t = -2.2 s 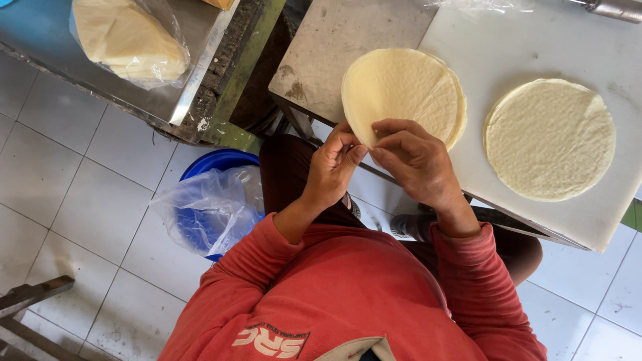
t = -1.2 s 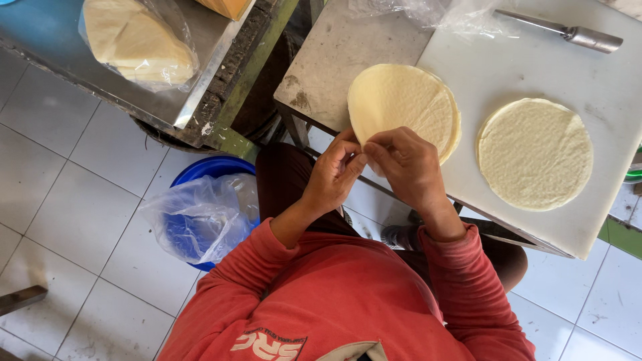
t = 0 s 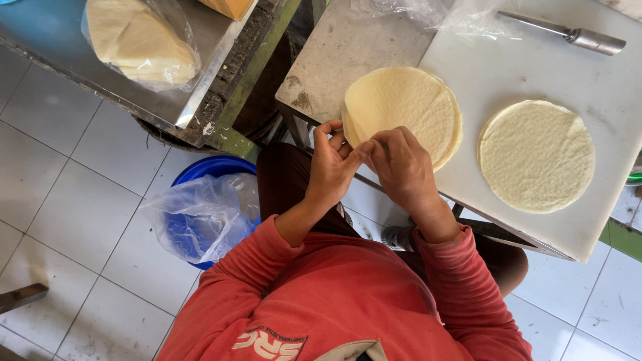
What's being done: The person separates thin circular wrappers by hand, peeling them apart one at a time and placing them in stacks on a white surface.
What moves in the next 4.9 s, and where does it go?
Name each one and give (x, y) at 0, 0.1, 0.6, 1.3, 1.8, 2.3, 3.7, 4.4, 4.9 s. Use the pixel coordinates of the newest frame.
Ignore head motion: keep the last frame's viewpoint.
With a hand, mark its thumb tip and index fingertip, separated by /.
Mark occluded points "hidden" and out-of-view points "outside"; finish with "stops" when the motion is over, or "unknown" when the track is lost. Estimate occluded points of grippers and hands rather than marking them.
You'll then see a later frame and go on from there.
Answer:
thin round wrapper: (401, 113) (401, 114) (401, 114) (407, 109) (403, 111) (402, 118) (411, 117) (527, 166) outside
thin round wrapper: hidden hidden hidden hidden (359, 116) (369, 105) (378, 109) (392, 109) (404, 115)
left hand: (363, 146)/(345, 127) (362, 144)/(345, 124) (364, 146)/(340, 108) (362, 138)/(360, 112) (361, 131)/(361, 110) (369, 108)/(378, 117) (377, 86)/(387, 92) (361, 78)/(366, 87) (389, 75)/(365, 40)
right hand: (371, 145)/(378, 142) (369, 145)/(376, 143) (368, 144)/(373, 142) (362, 137)/(375, 125) (384, 122)/(390, 121) (403, 114)/(407, 112) (415, 88)/(412, 98) outside/(615, 172) (621, 161)/(612, 155)

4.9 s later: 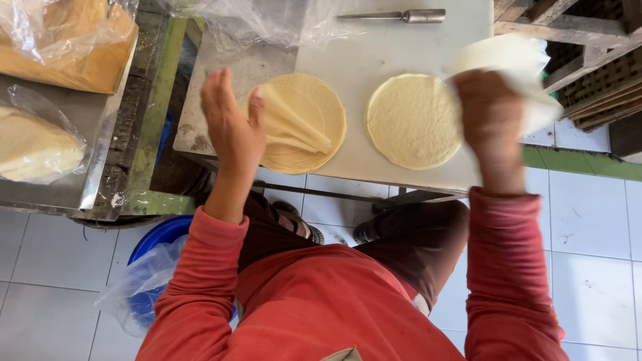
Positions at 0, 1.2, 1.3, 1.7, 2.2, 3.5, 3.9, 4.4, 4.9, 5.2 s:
thin round wrapper: (505, 80) (425, 129) (424, 128) (427, 129) (421, 126) (420, 126) (420, 126) (413, 119) stops
thin round wrapper: (291, 122) (291, 122) (291, 122) (291, 122) (291, 122) (291, 122) (291, 122) (291, 122) (288, 120) (279, 117)
left hand: (264, 93)/(230, 72) (382, 154)/(388, 143) (383, 153)/(388, 141) (403, 104)/(410, 77) (406, 87)/(404, 82) (395, 97)/(389, 76) (394, 98)/(386, 76) (390, 154)/(390, 127) (268, 171)/(260, 161) (300, 156)/(279, 133)
right hand: (480, 93)/(473, 91) (430, 80)/(429, 74) (428, 80)/(429, 78) (428, 81)/(433, 78) (440, 102)/(449, 86) (449, 98)/(459, 96) (455, 95)/(467, 85) (416, 136)/(430, 106) (320, 159)/(306, 143) (304, 136)/(299, 128)

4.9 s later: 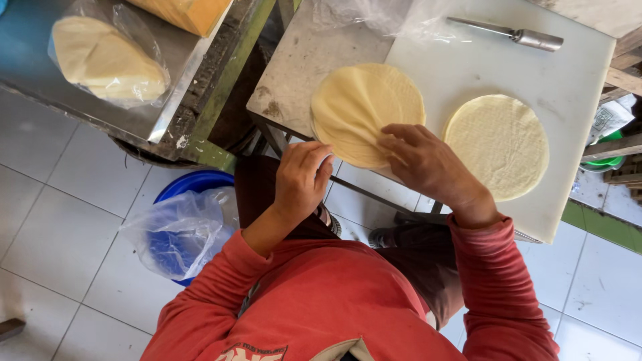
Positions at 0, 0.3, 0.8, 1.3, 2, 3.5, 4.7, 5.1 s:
thin round wrapper: (365, 113) (356, 108) (376, 106) (445, 136) (538, 137) (487, 152) stops
left hand: (333, 158)/(331, 146) (368, 153)/(358, 123) (369, 84)/(368, 80) (449, 105)/(457, 106) (524, 97)/(522, 91) (450, 187)/(455, 176) (448, 199)/(457, 178) (450, 191)/(460, 178)
right hand: (388, 161)/(380, 141) (380, 134)/(377, 125) (388, 115)/(405, 65) (496, 112)/(485, 101) (623, 126)/(616, 118) (506, 202)/(514, 193) (507, 211)/(514, 200) (513, 190)/(520, 181)

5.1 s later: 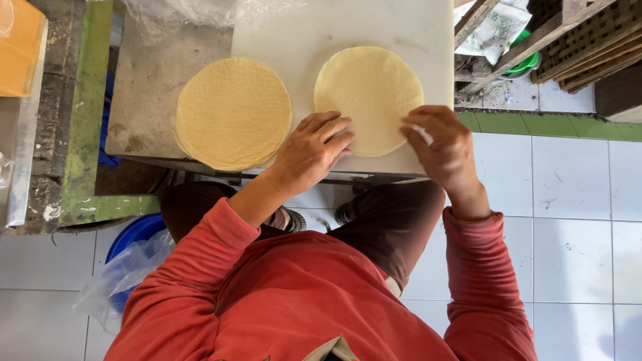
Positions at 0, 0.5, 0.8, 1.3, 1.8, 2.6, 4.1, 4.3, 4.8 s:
thin round wrapper: (368, 100) (363, 97) (362, 97) (363, 97) (363, 97) (335, 104) stops
thin round wrapper: (234, 113) (234, 113) (234, 113) (234, 113) (234, 113) (234, 113) (237, 108) (243, 110) (248, 102)
left hand: (347, 152)/(350, 137) (344, 151)/(346, 144) (344, 150)/(346, 144) (343, 149)/(345, 146) (348, 150)/(346, 142) (322, 154)/(310, 125) (208, 156)/(209, 142) (205, 141)/(214, 137) (218, 137)/(227, 141)
right hand: (403, 129)/(405, 119) (363, 157)/(366, 144) (361, 149)/(363, 142) (362, 153)/(362, 145) (364, 153)/(366, 145) (354, 104)/(366, 70) (214, 144)/(217, 139) (216, 140)/(220, 135) (218, 126)/(225, 121)

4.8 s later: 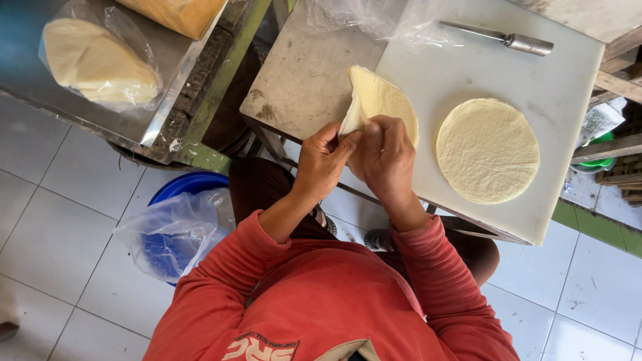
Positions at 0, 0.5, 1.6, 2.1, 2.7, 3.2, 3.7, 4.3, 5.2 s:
thin round wrapper: (381, 112) (379, 120) (568, 121) (486, 147) (489, 145) (491, 147) (494, 149) stops
thin round wrapper: hidden (344, 118) (355, 125) (355, 125) (355, 125) (355, 125) (355, 125) (365, 126) (375, 147)
stack of yellowish round wrappers: (373, 118) (359, 123) (352, 126) (352, 126) (352, 126) (352, 126) (352, 126) (364, 128) (376, 149)
left hand: (358, 136)/(358, 140) (336, 125)/(340, 122) (344, 116)/(323, 81) (415, 170)/(418, 148) (413, 174)/(420, 157) (405, 167)/(410, 151) (308, 149)/(296, 134) (313, 156)/(319, 153) (325, 158)/(332, 158)
right hand: (365, 127)/(373, 124) (393, 107)/(394, 112) (585, 105)/(572, 114) (461, 176)/(468, 167) (472, 187)/(472, 175) (494, 195)/(483, 174) (521, 192)/(524, 184) (366, 170)/(370, 158) (389, 201)/(379, 190)

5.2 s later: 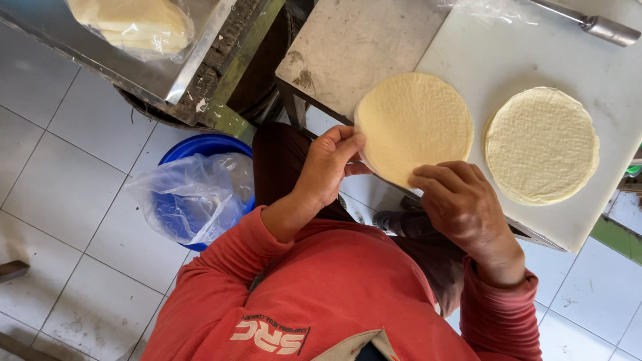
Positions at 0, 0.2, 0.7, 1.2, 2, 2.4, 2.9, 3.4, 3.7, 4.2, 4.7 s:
thin round wrapper: (414, 128) (422, 133) (428, 127) (431, 131) (440, 133) (455, 133) (441, 135) (453, 143) (442, 158) (447, 177) (548, 209)
stack of yellowish round wrappers: (414, 130) (422, 135) (425, 131) (426, 133) (429, 135) (441, 137) (428, 141) (431, 148) (416, 153) (416, 163) (411, 111)
left hand: (359, 135)/(365, 136) (375, 156)/(381, 153) (385, 171)/(391, 161) (390, 157)/(385, 148) (403, 144)/(392, 128) (419, 152)/(418, 139) (415, 145)/(405, 123) (424, 163)/(436, 142) (427, 144)/(431, 142) (435, 144)/(443, 147) (401, 70)/(413, 68)
right hand: (424, 190)/(416, 178) (418, 173)/(419, 157) (398, 163)/(403, 157) (401, 160)/(410, 159) (412, 154)/(420, 155) (413, 156)/(435, 138) (426, 148)/(431, 148) (441, 148)/(442, 147) (471, 151)/(469, 145) (476, 148)/(471, 152) outside

